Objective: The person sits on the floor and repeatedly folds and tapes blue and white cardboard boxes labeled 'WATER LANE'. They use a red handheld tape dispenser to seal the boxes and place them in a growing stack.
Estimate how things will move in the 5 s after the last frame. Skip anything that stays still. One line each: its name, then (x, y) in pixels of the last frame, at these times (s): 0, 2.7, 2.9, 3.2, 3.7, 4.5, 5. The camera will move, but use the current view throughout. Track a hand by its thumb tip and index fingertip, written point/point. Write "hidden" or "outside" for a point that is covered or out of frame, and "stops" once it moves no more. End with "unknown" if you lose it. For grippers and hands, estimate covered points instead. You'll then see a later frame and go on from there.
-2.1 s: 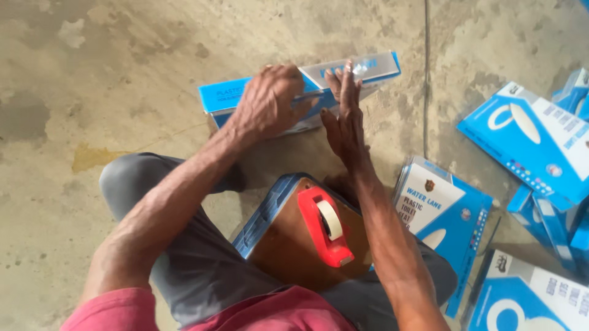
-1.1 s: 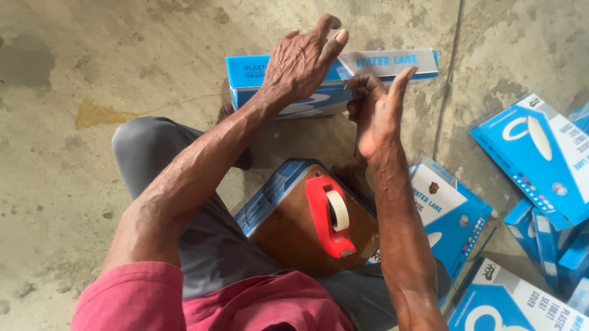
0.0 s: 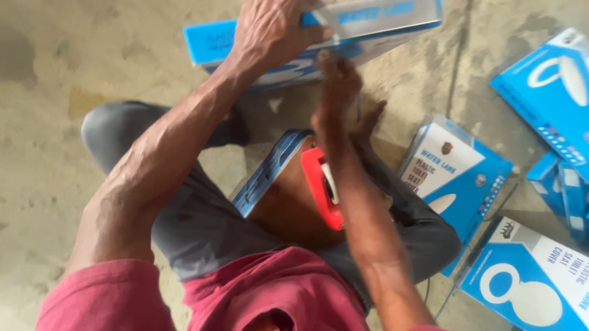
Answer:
blue and white WATER LANE box: hidden hidden (312, 69) (322, 57) (316, 57) (308, 58) (304, 56)
right hand: (328, 56)/(325, 58) (355, 224)/(357, 222) (426, 248)/(419, 233) (430, 68)/(511, 26) (423, 9)/outside (466, 50)/(413, 39) (423, 56)/(402, 62)

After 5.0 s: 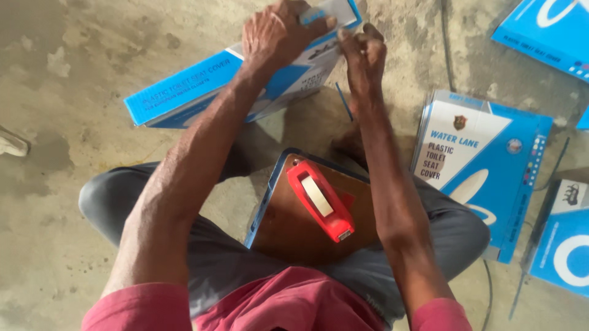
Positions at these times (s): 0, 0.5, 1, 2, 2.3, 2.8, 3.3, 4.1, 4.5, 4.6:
blue and white WATER LANE box: (244, 75) (244, 74) (242, 83) (245, 80) (247, 79) (248, 77) (253, 77) (256, 80) (254, 76) (252, 76)
left hand: (330, 25)/(306, 12) (305, 9)/(304, 8) (325, 37)/(320, 14) (336, 48)/(333, 34) (333, 38)/(333, 35) (322, 31)/(326, 24) (314, 42)/(324, 20) (329, 61)/(339, 36) (334, 61)/(344, 34) (336, 51)/(334, 25)
right hand: (354, 36)/(346, 47) (457, 64)/(392, 17) (482, 19)/(389, 32) (424, 1)/(356, 4) (405, 4)/(362, 10) (347, 36)/(343, 45) (339, 47)/(339, 52) (393, 23)/(360, 66) (417, 29)/(388, 81) (437, 21)/(396, 73)

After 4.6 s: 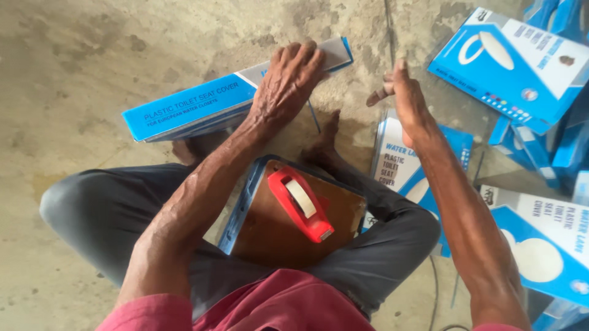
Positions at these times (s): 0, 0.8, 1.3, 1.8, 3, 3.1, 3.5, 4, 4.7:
blue and white WATER LANE box: (239, 97) (242, 102) (244, 102) (246, 92) (235, 103) (233, 100) (248, 101) (247, 106) (244, 113)
left hand: (320, 78)/(319, 55) (320, 66)/(342, 40) (345, 55)/(322, 41) (340, 61)/(327, 50) (331, 50)/(322, 45) (326, 44)/(323, 44) (332, 35)/(322, 44) (344, 45)/(331, 39) (179, 135)/(176, 106)
right hand: (405, 59)/(370, 99) (393, 45)/(348, 73) (390, 55)/(345, 76) (347, 81)/(342, 81) (348, 65)/(338, 64) (348, 70)/(328, 74) (336, 55)/(349, 38) (342, 48)/(336, 46) (352, 204)/(351, 206)

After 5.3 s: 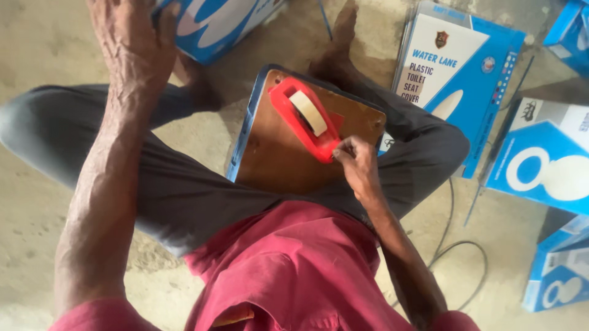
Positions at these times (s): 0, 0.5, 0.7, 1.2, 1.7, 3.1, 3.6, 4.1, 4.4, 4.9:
blue and white WATER LANE box: (216, 20) (212, 29) (214, 27) (211, 23) outside outside outside outside outside outside
left hand: (170, 16)/outside (156, 12)/outside (154, 13)/outside (157, 9)/outside (135, 14)/outside (170, 27)/(147, 3) (157, 19)/outside (165, 14)/outside (204, 32)/outside (209, 37)/outside
right hand: (336, 152)/(337, 152) (366, 151)/(364, 161) (354, 157)/(358, 171) (352, 152)/(354, 145) (448, 116)/(378, 131) outside/(192, 39) (259, 70)/(260, 66) outside outside outside

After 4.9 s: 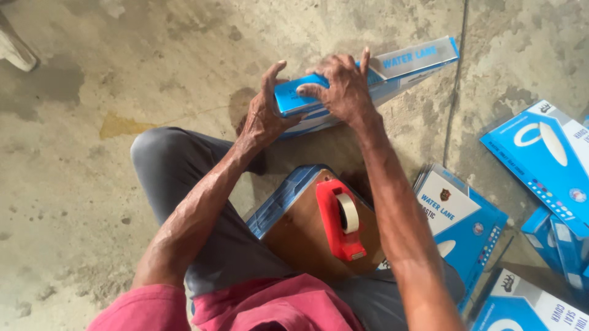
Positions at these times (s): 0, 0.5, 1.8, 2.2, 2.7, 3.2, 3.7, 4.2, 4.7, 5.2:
blue and white WATER LANE box: (366, 85) (357, 95) hidden hidden hidden hidden hidden hidden hidden hidden
blue and white WATER LANE box: (456, 234) (456, 234) (456, 234) (456, 234) (456, 234) (471, 240) (581, 264) (366, 121) (347, 108) (327, 104)
left hand: (303, 116)/(278, 61) (300, 118)/(285, 83) (280, 114)/(281, 93) (243, 105)/(246, 89) (295, 117)/(301, 99) (304, 112)/(314, 88) (366, 132)/(386, 102) (346, 89)/(341, 75) (281, 82)/(270, 62) (228, 47)/(233, 49)
right hand: (299, 84)/(314, 59) (312, 88)/(311, 79) unknown

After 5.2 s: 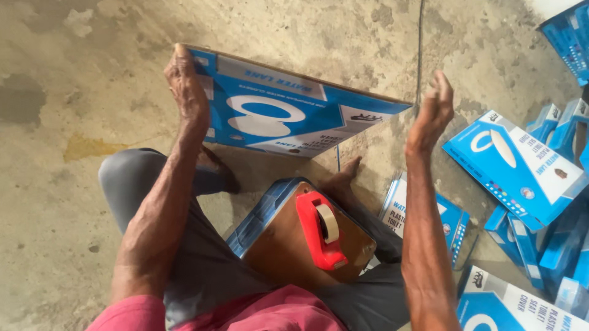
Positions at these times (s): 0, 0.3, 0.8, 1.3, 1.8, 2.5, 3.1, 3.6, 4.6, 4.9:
blue and white WATER LANE box: (285, 109) (285, 111) (283, 108) (282, 111) (296, 129) (292, 126) (288, 124) (285, 127) (293, 118) (293, 122)
left hand: (182, 57)/(190, 60) (180, 57)/(190, 69) (253, 86)/(257, 64) (276, 111)/(277, 98) (262, 138)/(256, 136) (256, 140)/(246, 133) (254, 153)/(255, 138) (248, 154)/(247, 139) (218, 107)/(221, 92) (220, 108)/(213, 96)
right hand: (422, 92)/(426, 75) (375, 106)/(374, 103) (318, 97)/(316, 103) (326, 97)/(330, 95) (342, 99)/(354, 109) (386, 123)/(374, 107) (394, 155)/(369, 123) (361, 136)/(356, 122) (362, 123)/(358, 122) (374, 123)/(372, 103)

